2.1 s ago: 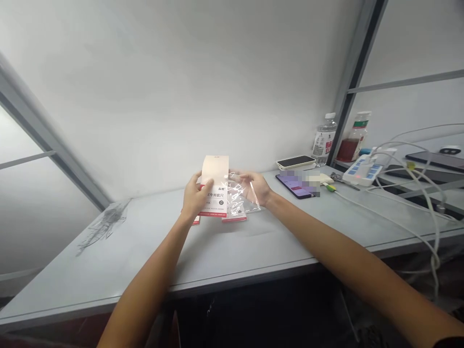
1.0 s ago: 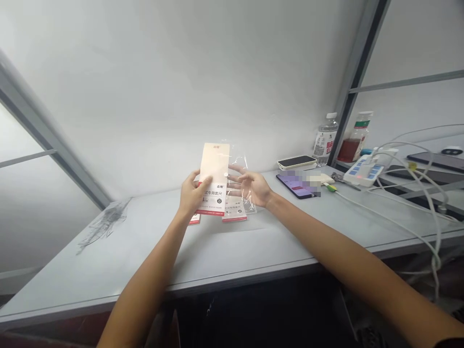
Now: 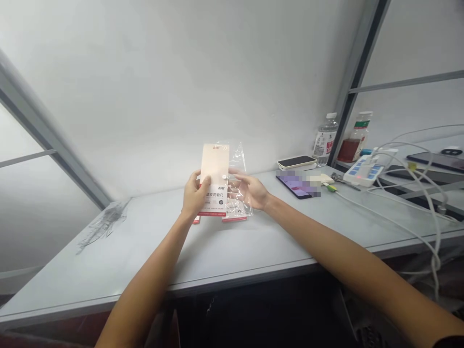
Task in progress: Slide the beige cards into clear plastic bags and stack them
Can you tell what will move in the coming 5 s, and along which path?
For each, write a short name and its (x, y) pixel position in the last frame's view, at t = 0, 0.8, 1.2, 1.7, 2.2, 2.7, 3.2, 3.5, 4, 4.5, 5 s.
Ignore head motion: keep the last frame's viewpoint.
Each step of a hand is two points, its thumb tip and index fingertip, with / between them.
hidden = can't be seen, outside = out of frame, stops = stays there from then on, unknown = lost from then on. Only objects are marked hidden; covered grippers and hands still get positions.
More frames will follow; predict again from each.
beige card with red and white label: (215, 180) (219, 183) (222, 185) (223, 183) (227, 189) (230, 187) (228, 190) stops
clear plastic bag with snap: (235, 180) (232, 181) (232, 182) (229, 182) (226, 188) (230, 186) (228, 189) stops
left hand: (211, 177)/(209, 172) (214, 179)/(217, 186) (219, 185)/(218, 191) (214, 180)/(216, 187) (221, 187)/(208, 191) (218, 180)/(213, 187) (221, 183)/(222, 196) (224, 187)/(225, 197) stops
right hand: (235, 176)/(225, 170) (232, 176)/(225, 178) (231, 176)/(229, 182) (230, 179)/(226, 185) (224, 186)/(221, 191) (227, 184)/(223, 189) (226, 187)/(224, 193) (226, 188)/(223, 195) (228, 186)/(224, 193) (225, 190)/(222, 195) (228, 185)/(224, 194)

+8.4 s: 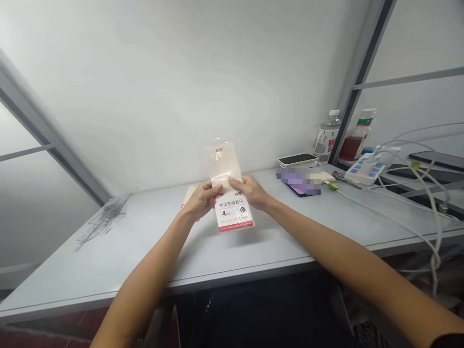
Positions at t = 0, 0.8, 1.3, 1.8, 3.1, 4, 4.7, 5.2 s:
beige card with red and white label: (229, 188) (229, 189) (226, 193) (226, 191) (226, 189) (223, 190) (231, 203) (233, 206)
clear plastic bag with snap: (229, 186) (229, 188) (226, 192) (226, 190) (226, 188) (223, 189) (231, 203) (233, 206)
right hand: (229, 180)/(229, 193) (229, 179)/(228, 192) (228, 181)/(225, 194) (229, 179)/(226, 192) (227, 180)/(227, 191) (226, 183)/(224, 194) (230, 200)/(237, 202) unknown

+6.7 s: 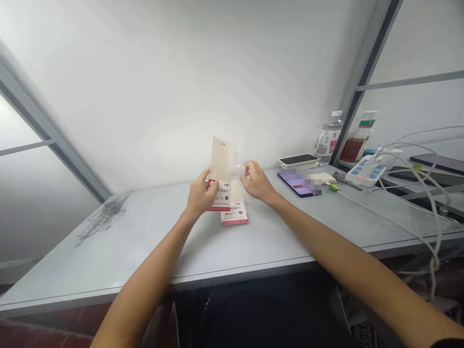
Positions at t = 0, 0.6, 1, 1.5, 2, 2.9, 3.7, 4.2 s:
beige card with red and white label: (220, 174) (222, 174) (217, 175) (213, 170) (213, 170) (215, 170) (213, 173) (211, 177)
clear plastic bag with snap: (240, 171) (245, 166) (245, 162) (241, 165) (240, 166) (242, 166) (244, 163) (246, 161)
left hand: (217, 185)/(216, 169) (220, 182)/(217, 170) (214, 179)/(213, 168) (211, 175)/(207, 165) (212, 175)/(208, 166) (214, 176)/(211, 166) (214, 177)/(215, 169) (212, 180)/(215, 171)
right hand: (244, 178)/(247, 174) (244, 171)/(246, 164) (248, 172)/(241, 156) (244, 173)/(235, 159) (243, 168)/(236, 159) (246, 163)/(236, 157) (248, 160)/(240, 153) (253, 157)/(245, 150)

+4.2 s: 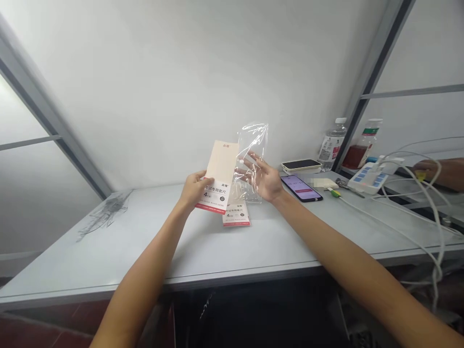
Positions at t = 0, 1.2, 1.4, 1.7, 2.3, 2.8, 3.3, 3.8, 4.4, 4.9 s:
beige card with red and white label: (218, 177) (216, 175) (217, 174) (218, 174) (221, 178) (227, 179) (231, 181) (233, 182) (229, 187) (229, 188)
clear plastic bag with snap: (250, 163) (241, 174) (240, 174) (238, 175) (234, 179) (236, 178) (230, 180) (233, 181) (229, 186) (229, 187)
left hand: (216, 180)/(219, 172) (214, 176)/(212, 171) (213, 176)/(212, 170) (214, 175)/(212, 168) (220, 177)/(221, 175) (223, 183)/(223, 185) (226, 188)/(213, 188) (218, 174)/(222, 188) (223, 181)/(221, 194) (225, 181)/(222, 193)
right hand: (257, 159)/(249, 153) (246, 167)/(234, 164) (246, 167)/(233, 165) (244, 167)/(231, 167) (232, 180)/(226, 175) (237, 173)/(235, 180) (233, 177)/(232, 185) (234, 177)/(233, 183) (230, 184)/(229, 189) (230, 184)/(230, 190)

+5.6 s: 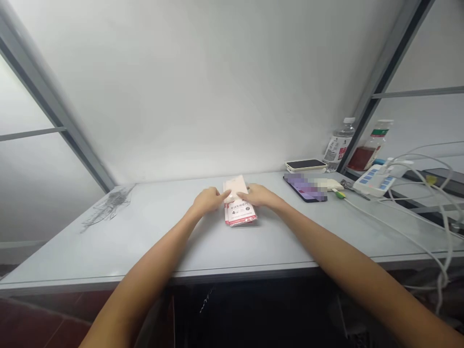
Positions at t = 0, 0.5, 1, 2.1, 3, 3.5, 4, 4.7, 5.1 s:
beige card with red and white label: (239, 200) (238, 202) (236, 202) (236, 184) (234, 180) (236, 180) stops
clear plastic bag with snap: (239, 200) (238, 202) (236, 202) (236, 183) (234, 178) (236, 178) stops
left hand: (232, 193)/(221, 202) (228, 192)/(217, 202) (235, 205)/(223, 208) (230, 188)/(231, 187) (224, 179)/(223, 186) (226, 182)/(225, 188) (226, 181)/(227, 189) (217, 175)/(217, 185) (219, 183)/(225, 180)
right hand: (237, 196)/(242, 195) (246, 194)/(252, 197) (244, 200)/(252, 205) (235, 190)/(232, 189) (234, 185)/(240, 192) (231, 184)/(231, 187) unknown

